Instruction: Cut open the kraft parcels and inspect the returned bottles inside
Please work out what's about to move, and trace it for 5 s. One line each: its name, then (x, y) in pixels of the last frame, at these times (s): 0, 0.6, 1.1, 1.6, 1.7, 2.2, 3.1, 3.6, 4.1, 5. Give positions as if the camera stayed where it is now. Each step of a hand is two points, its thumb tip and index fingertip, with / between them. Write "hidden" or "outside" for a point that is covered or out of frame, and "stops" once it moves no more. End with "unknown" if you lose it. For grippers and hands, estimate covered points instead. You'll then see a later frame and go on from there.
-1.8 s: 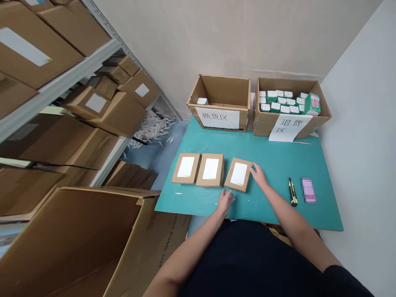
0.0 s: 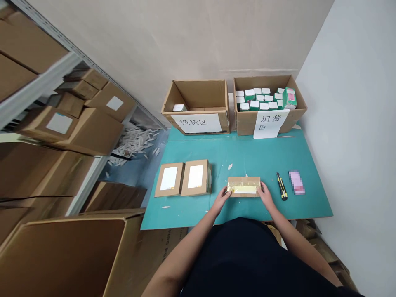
small taped kraft parcel with white label: (244, 187) (245, 185) (243, 191) (244, 183) (245, 182) (243, 187) (241, 191) (256, 188) (254, 183) (246, 185)
left hand: (231, 191)/(230, 185) (227, 176)/(230, 176) (230, 179)/(230, 178) (233, 185)/(231, 179) (233, 186)/(230, 177) (233, 186)/(230, 181) (229, 191)/(227, 185) (227, 189)/(226, 185) stops
right hand: (257, 187)/(258, 182) (264, 179)/(259, 177) (257, 181)/(257, 178) (255, 181)/(256, 176) (256, 181)/(258, 174) (254, 183)/(256, 176) (254, 192)/(250, 184) (269, 188)/(268, 184) (263, 183)/(263, 176) (257, 184)/(259, 176)

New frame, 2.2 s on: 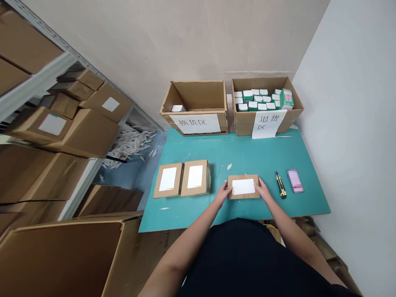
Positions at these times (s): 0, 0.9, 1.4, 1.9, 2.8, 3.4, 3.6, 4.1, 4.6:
small taped kraft parcel with white label: (243, 186) (241, 190) (255, 187) (254, 182) (245, 184) (264, 180) (259, 178) (251, 175) (262, 183)
left hand: (233, 185)/(229, 180) (229, 191)/(227, 185) (227, 188)/(226, 185) stops
right hand: (254, 182)/(255, 176) (254, 191)/(249, 183) (269, 187)/(267, 183) (262, 182)/(262, 175) (256, 183)/(258, 175) (272, 180)/(269, 178) (268, 179)/(264, 179) (258, 176)/(260, 167) (277, 180)/(274, 176)

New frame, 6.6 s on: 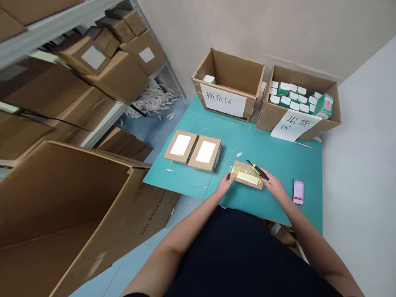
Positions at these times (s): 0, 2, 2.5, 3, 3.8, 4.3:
yellow and black utility knife: (259, 171) (238, 165) (266, 175) (276, 181) (300, 194) (290, 200)
left hand: (235, 175)/(233, 173) (236, 174)/(234, 172) (235, 174)/(233, 173) (235, 174)/(233, 173) (239, 176)/(235, 164) (242, 186)/(251, 171)
right hand: (262, 179)/(260, 169) (260, 176)/(247, 173) (279, 183)/(265, 180) (288, 188)/(271, 184) (297, 203)/(292, 191) (274, 203)/(275, 194)

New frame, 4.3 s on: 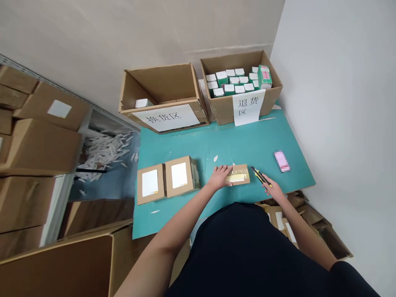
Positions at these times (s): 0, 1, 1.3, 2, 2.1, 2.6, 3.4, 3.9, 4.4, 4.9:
left hand: (231, 184)/(232, 166) (229, 176)/(231, 166) stops

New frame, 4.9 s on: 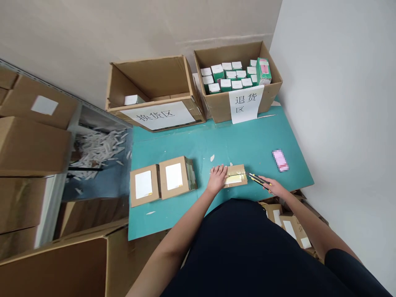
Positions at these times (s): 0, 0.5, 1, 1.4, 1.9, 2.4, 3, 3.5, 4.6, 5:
yellow and black utility knife: (259, 181) (258, 181) (259, 183) (257, 185) (258, 191) (257, 173) (248, 171) (238, 150) (256, 174) (258, 174)
left hand: (226, 175)/(227, 166) (232, 189)/(233, 174) (232, 189)/(233, 175) (232, 189)/(232, 176) (232, 187)/(232, 176) (232, 186)/(234, 174) (217, 174)/(215, 167) (233, 191)/(223, 172) (232, 184)/(230, 166) (231, 183)/(229, 167)
right hand: (261, 184)/(258, 176) (261, 185)/(258, 176) (262, 187)/(258, 178) (259, 191)/(257, 182) (260, 196)/(259, 187) (257, 176)/(256, 171) (248, 173)/(247, 170) (238, 153)/(237, 151) (257, 176)/(256, 169) (260, 177)/(257, 168)

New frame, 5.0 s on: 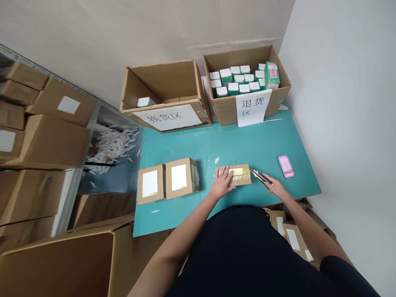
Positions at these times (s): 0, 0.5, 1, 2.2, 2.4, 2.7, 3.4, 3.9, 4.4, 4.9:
small taped kraft parcel with white label: (234, 176) (233, 175) (233, 176) (233, 176) (233, 176) (233, 176) (234, 173) (234, 166) (233, 168) (235, 177)
yellow and black utility knife: (262, 179) (262, 179) (261, 181) (260, 192) (261, 192) (265, 185) (252, 160) (254, 159) (253, 156) (257, 169)
left hand: (234, 187)/(233, 171) (236, 186)/(234, 171) (236, 187)/(234, 171) (236, 187)/(234, 171) (236, 187)/(234, 171) (237, 187)/(235, 171) (221, 172)/(220, 166) (218, 167)/(215, 164) (217, 166)/(218, 162) (223, 182)/(222, 176)
right hand: (264, 182)/(262, 174) (264, 183)/(261, 174) (264, 186)/(262, 177) (260, 196)/(259, 187) (261, 198)/(260, 189) (266, 190)/(267, 181) (252, 161)/(252, 161) (253, 161)/(254, 161) (252, 158)/(251, 158) (256, 172)/(257, 170)

